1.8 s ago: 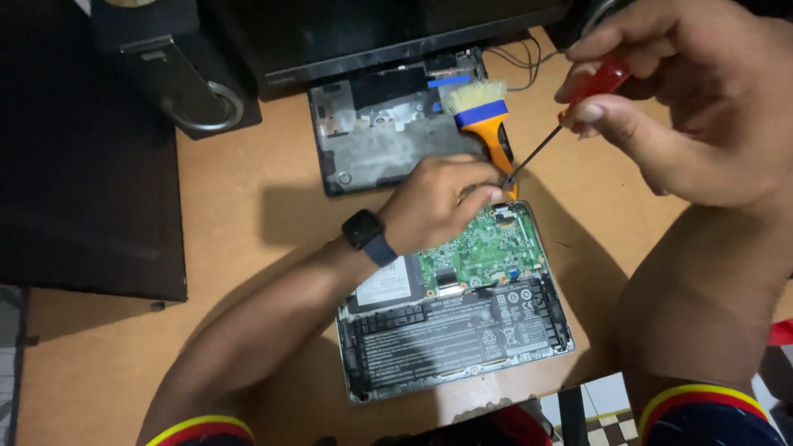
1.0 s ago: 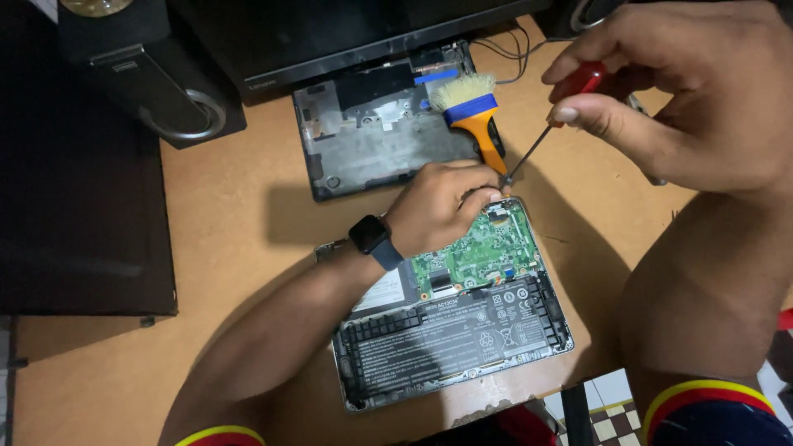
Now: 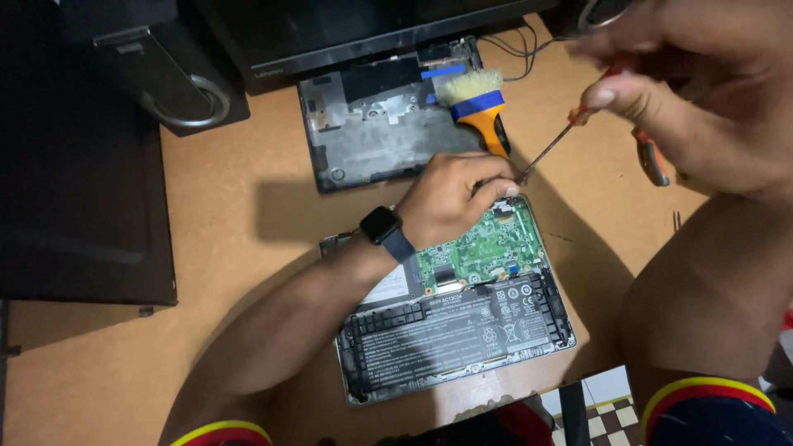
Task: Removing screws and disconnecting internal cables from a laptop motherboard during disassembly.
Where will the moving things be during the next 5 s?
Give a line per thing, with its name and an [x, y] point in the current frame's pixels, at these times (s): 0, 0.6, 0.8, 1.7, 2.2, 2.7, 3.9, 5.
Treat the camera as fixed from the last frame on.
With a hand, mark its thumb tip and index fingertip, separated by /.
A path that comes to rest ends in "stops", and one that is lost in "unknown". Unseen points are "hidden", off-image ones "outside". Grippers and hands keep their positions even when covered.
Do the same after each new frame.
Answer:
red-handled screwdriver: [572, 124] [576, 124] [578, 120] [576, 118] [582, 113] [561, 126] [584, 126] [645, 98]
left hand: [517, 182]/[507, 194] [517, 191]/[494, 205] [511, 190]/[497, 200] [511, 191]/[507, 204] [512, 191]/[499, 198] [517, 198]/[492, 203] [486, 202]/[486, 213] [486, 199]/[482, 212]
right hand: [590, 83]/[580, 53] [602, 77]/[591, 65] [623, 79]/[590, 38] [557, 106]/[572, 20] [587, 103]/[582, 34] [571, 115]/[561, 49] [597, 101]/[575, 63] [666, 81]/[663, 52]

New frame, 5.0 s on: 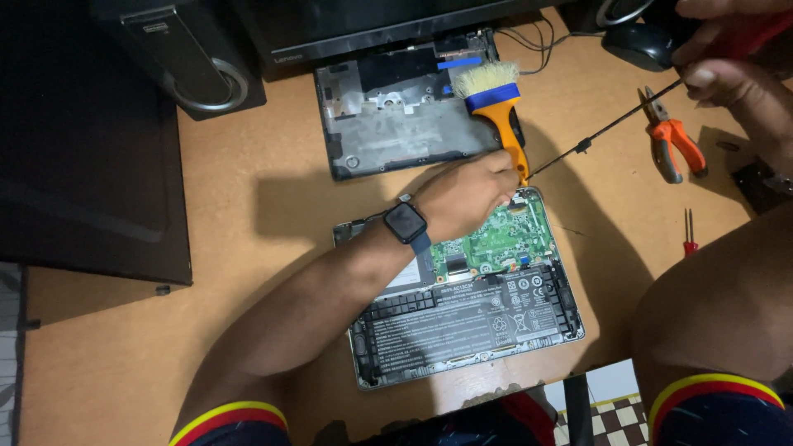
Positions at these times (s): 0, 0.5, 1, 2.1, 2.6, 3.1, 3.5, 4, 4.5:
red-handled screwdriver: [663, 93] [660, 87] [652, 86] hidden hidden [697, 104] [707, 103] [719, 108] [708, 105]
left hand: [500, 191]/[495, 203] [511, 179]/[503, 184] [541, 160]/[541, 166] [555, 180]/[562, 175] [507, 204]/[518, 195] [524, 232]/[523, 202] [519, 212]/[522, 200] [528, 220]/[523, 205] [523, 211]/[520, 205]
right hand: [686, 76]/[682, 46] [678, 75]/[678, 55] [698, 64]/[666, 56] unknown

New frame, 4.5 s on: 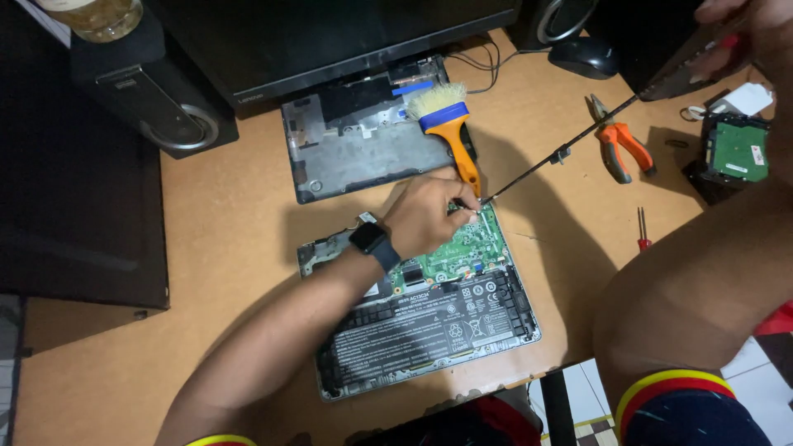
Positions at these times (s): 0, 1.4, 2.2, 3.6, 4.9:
red-handled screwdriver: [627, 103] [626, 106] [622, 110] [636, 122] [640, 121]
left hand: [477, 215]/[475, 209] [461, 203]/[472, 213] [471, 214]/[472, 215] [453, 202]/[468, 201] [463, 217]/[479, 196]
right hand: outside/[701, 13] [738, 21]/[682, 31] [723, 23]/[680, 44] [747, 39]/[706, 48] [739, 35]/[702, 51]

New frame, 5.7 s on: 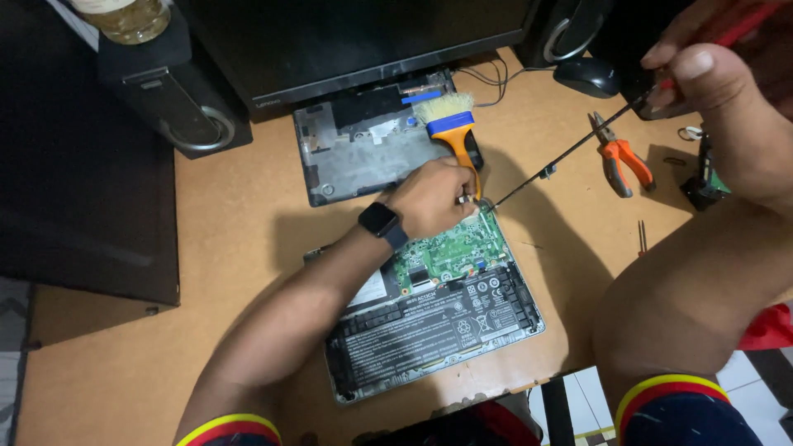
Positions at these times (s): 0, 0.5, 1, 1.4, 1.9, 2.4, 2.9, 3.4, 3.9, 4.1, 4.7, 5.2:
red-handled screwdriver: [631, 105] [632, 104] [635, 102] [628, 101] [617, 87] [601, 86] [572, 62] [567, 88] [593, 107] [578, 102] [542, 95] [534, 108]
left hand: [476, 208]/[464, 199] [466, 192]/[451, 190] [446, 196]/[463, 207] [454, 199]/[475, 181] [447, 195]/[460, 183] [441, 252]/[460, 229] [476, 265]/[483, 221] [459, 252]/[477, 214] [451, 239]/[476, 214] [456, 242]/[478, 221] [463, 246]/[478, 241] [462, 243]/[472, 220]
right hand: [680, 51]/[650, 63] [687, 48]/outside [683, 45]/outside [673, 46]/outside [663, 23]/[680, 1] [624, 35]/[641, 27] [572, 41]/[591, 21] [586, 44]/[581, 50] [612, 71]/[606, 41] [591, 71]/[586, 48] [523, 107]/[524, 123] [510, 132]/[508, 139]

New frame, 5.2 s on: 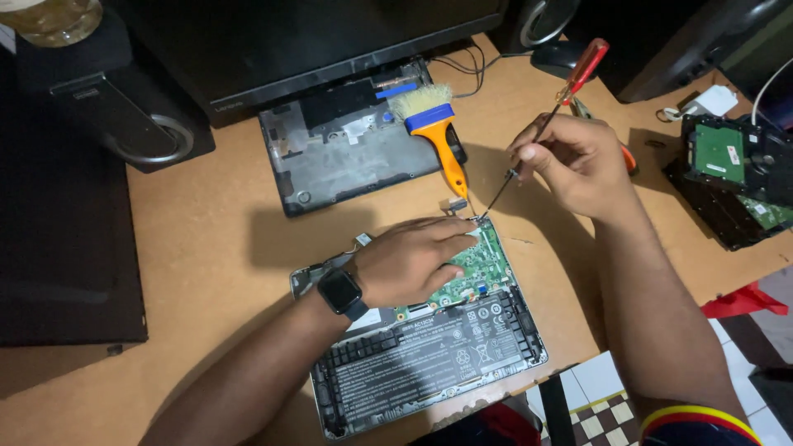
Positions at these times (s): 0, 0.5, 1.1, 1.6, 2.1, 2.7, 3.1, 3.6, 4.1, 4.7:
red-handled screwdriver: [549, 119] [549, 118] [542, 152] [545, 148] [531, 150] [540, 151] [536, 154] [539, 156] [542, 146] [544, 137]
left hand: [459, 269]/[472, 240] [455, 268]/[469, 241] [458, 267]/[474, 241] [458, 266]/[481, 239] [486, 220]/[498, 207] [490, 204]/[505, 199] [493, 205]/[503, 204] [495, 204]/[492, 211] [507, 208]/[494, 213] [509, 205]/[499, 205]
right hand: [519, 147]/[516, 153] [513, 154]/[515, 157] [508, 184]/[510, 182] [511, 179]/[512, 180] [505, 183]/[518, 174] [509, 185]/[521, 181] [506, 185]/[519, 185] [503, 188]/[511, 187] [518, 185]/[514, 172] [522, 172]/[525, 163]

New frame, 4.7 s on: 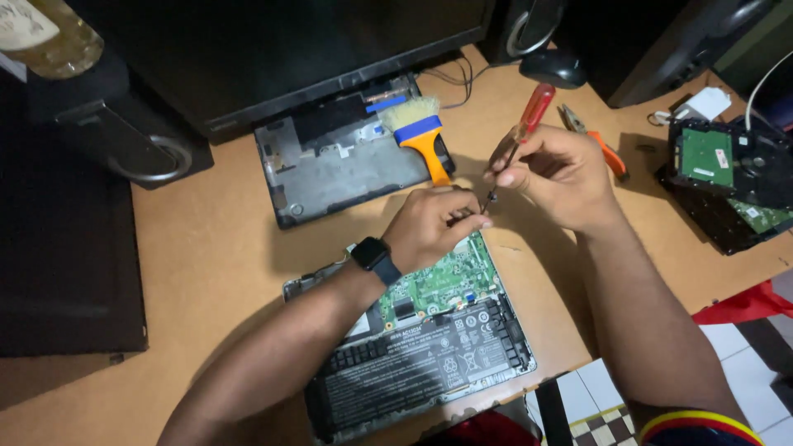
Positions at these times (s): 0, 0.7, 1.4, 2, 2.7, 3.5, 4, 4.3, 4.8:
red-handled screwdriver: [517, 146] [514, 148] [530, 133] [563, 120] [571, 134] [573, 142] [571, 140] [575, 138] [567, 133]
left hand: [488, 213]/[480, 213] [480, 210]/[485, 211] [469, 212]/[490, 213] [470, 228]/[468, 232] [499, 214]/[502, 202] [503, 213]/[511, 211] [504, 215]/[510, 208] [495, 208]/[505, 199] [492, 207]/[492, 187]
right hand: [497, 181]/[501, 172] [493, 182]/[486, 176] [510, 161]/[515, 143] [543, 138]/[543, 120] [558, 152]/[546, 135] [554, 169]/[547, 153] [554, 167]/[545, 152] [556, 164]/[546, 149] [543, 156]/[538, 145]

